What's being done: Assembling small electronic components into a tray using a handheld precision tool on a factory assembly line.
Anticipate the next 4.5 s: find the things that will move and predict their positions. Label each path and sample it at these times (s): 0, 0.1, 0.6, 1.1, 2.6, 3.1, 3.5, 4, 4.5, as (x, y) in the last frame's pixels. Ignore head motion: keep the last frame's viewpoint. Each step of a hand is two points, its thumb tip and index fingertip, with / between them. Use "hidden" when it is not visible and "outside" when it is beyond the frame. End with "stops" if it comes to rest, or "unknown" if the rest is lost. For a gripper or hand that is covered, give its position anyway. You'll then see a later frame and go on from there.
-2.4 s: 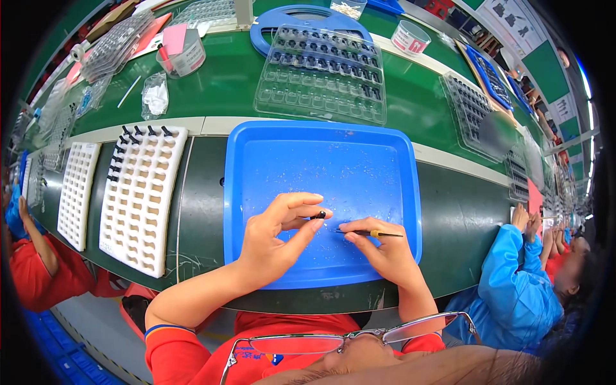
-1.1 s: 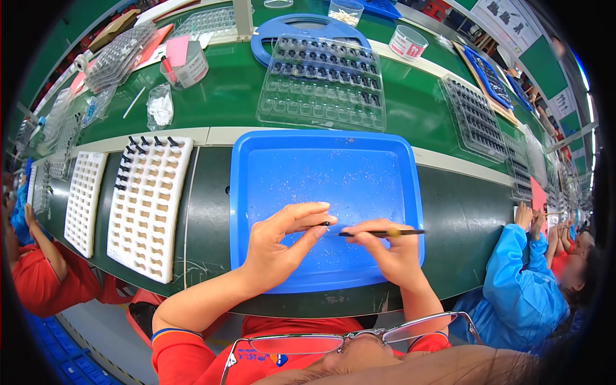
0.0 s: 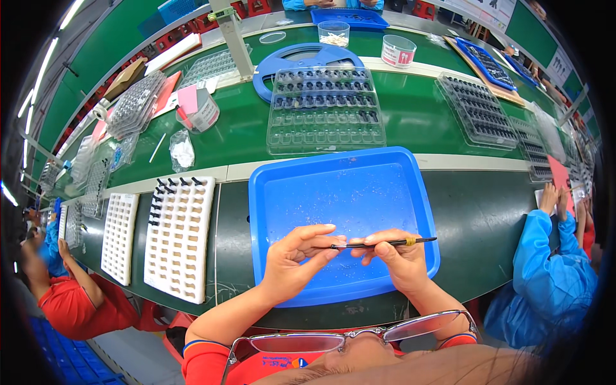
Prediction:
black tweezers with yellow band: (390, 244) (390, 244) (391, 248) (393, 252) (392, 250) (412, 227) (403, 217) (399, 218) (386, 223)
small black earbud housing: (333, 246) (333, 246) (331, 249) (331, 250) hidden (317, 234) (148, 226) (158, 194) hidden
right hand: (377, 248)/(365, 240) (378, 248)/(366, 240) (376, 255)/(364, 246) (379, 259)/(368, 249) (381, 257)/(369, 251) (410, 227)/(397, 217) (402, 212)/(391, 206) (394, 215)/(384, 209) (375, 224)/(361, 218)

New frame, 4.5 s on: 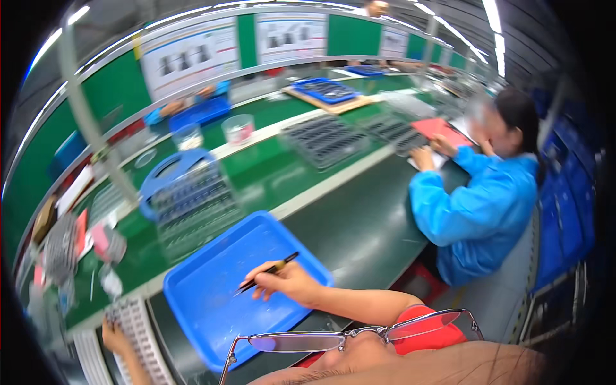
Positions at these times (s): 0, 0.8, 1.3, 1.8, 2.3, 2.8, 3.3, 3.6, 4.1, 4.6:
black tweezers with yellow band: (267, 272) (352, 186) (325, 198) (321, 201) (329, 201) (329, 202) (318, 213) (313, 213) (311, 215) (309, 216)
left hand: (114, 325)/(105, 316) (96, 282)/(90, 267) outside/(397, 355) outside outside unknown
right hand: (257, 277)/(247, 278) (339, 182)/(335, 185) (315, 203)/(316, 204) (310, 205)/(311, 204) (316, 205)/(317, 206) (317, 206)/(320, 207) (307, 216)/(309, 215) (303, 216)/(303, 216) stops

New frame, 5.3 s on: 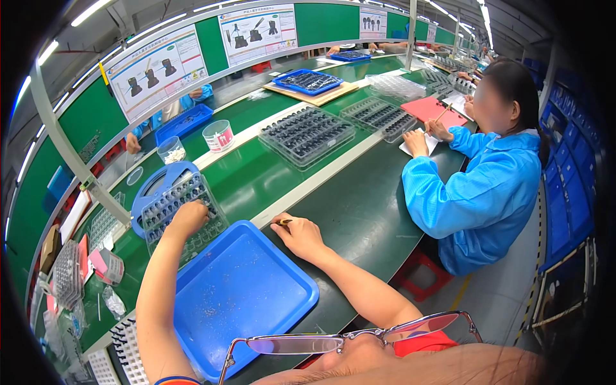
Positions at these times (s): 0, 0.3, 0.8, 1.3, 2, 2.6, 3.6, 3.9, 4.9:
black tweezers with yellow band: (282, 222) (282, 225) (296, 214) (249, 286) (255, 290) (256, 289) (256, 290) (253, 292) (247, 297)
small black earbud housing: hidden (196, 212) (202, 277) (223, 320) (221, 316) stops
left hand: (205, 220)/(203, 217) (202, 208)/(199, 207) (194, 276)/(196, 272) (221, 317)/(221, 311) (223, 318)/(223, 311) (223, 316)/(223, 310) (224, 317)/(224, 310) (224, 317)/(223, 308) (224, 319)/(210, 304)
right hand: (275, 225)/(277, 224) (276, 227)/(278, 226) (282, 217)/(282, 215) (241, 298)/(240, 296) (248, 299)/(244, 297) (248, 300)/(245, 297) (249, 301)/(245, 298) (246, 302)/(242, 298) (242, 304)/(235, 303)

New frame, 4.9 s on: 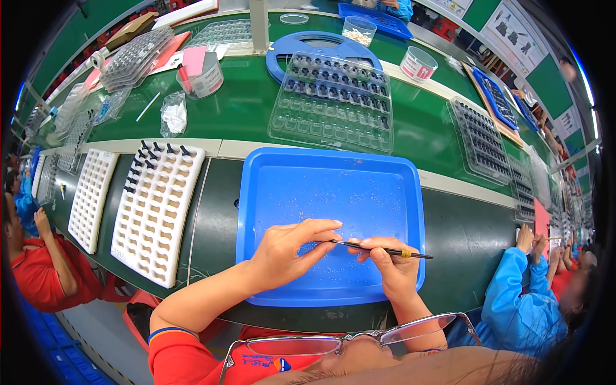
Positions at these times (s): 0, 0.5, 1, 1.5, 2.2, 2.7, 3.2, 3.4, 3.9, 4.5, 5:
black tweezers with yellow band: (385, 250) (387, 257) (404, 241) (380, 244) (379, 245) (378, 246) (378, 247) (377, 249) (398, 250) (387, 253) (387, 256)
left hand: (329, 246)/(337, 223) (327, 247)/(334, 237) (326, 246)/(331, 236) (325, 241)/(329, 220) (324, 242)/(332, 221) (325, 242)/(332, 222) (326, 243)/(333, 223) (325, 243)/(333, 223) stops
right hand: (371, 252)/(362, 243) (372, 257)/(362, 249) (399, 242)/(388, 229) (363, 245)/(360, 239) (360, 247)/(359, 239) (360, 248)/(358, 241) (360, 248)/(358, 241) (358, 250)/(357, 242) (376, 249)/(371, 240) (372, 256)/(362, 245) (372, 261)/(363, 250)

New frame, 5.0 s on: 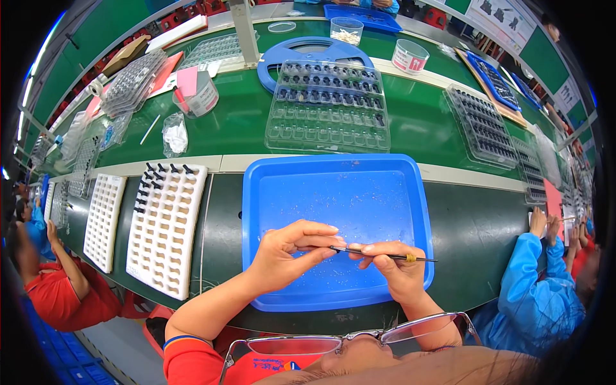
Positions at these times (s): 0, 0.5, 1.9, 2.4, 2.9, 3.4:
black tweezers with yellow band: (389, 255) (392, 255) (401, 245) (401, 236) (398, 242) hidden
small black earbud housing: (331, 247) (332, 247) (241, 227) (134, 210) (147, 188) (149, 188)
left hand: (329, 253)/(332, 232) (327, 254)/(331, 233) (241, 234)/(232, 211) (133, 212)/(124, 205) (151, 187)/(143, 182) (152, 190)/(145, 184)
right hand: (374, 261)/(364, 251) (382, 259)/(367, 250) (393, 243)/(386, 231) (391, 234)/(384, 223) (386, 240)/(380, 230) unknown

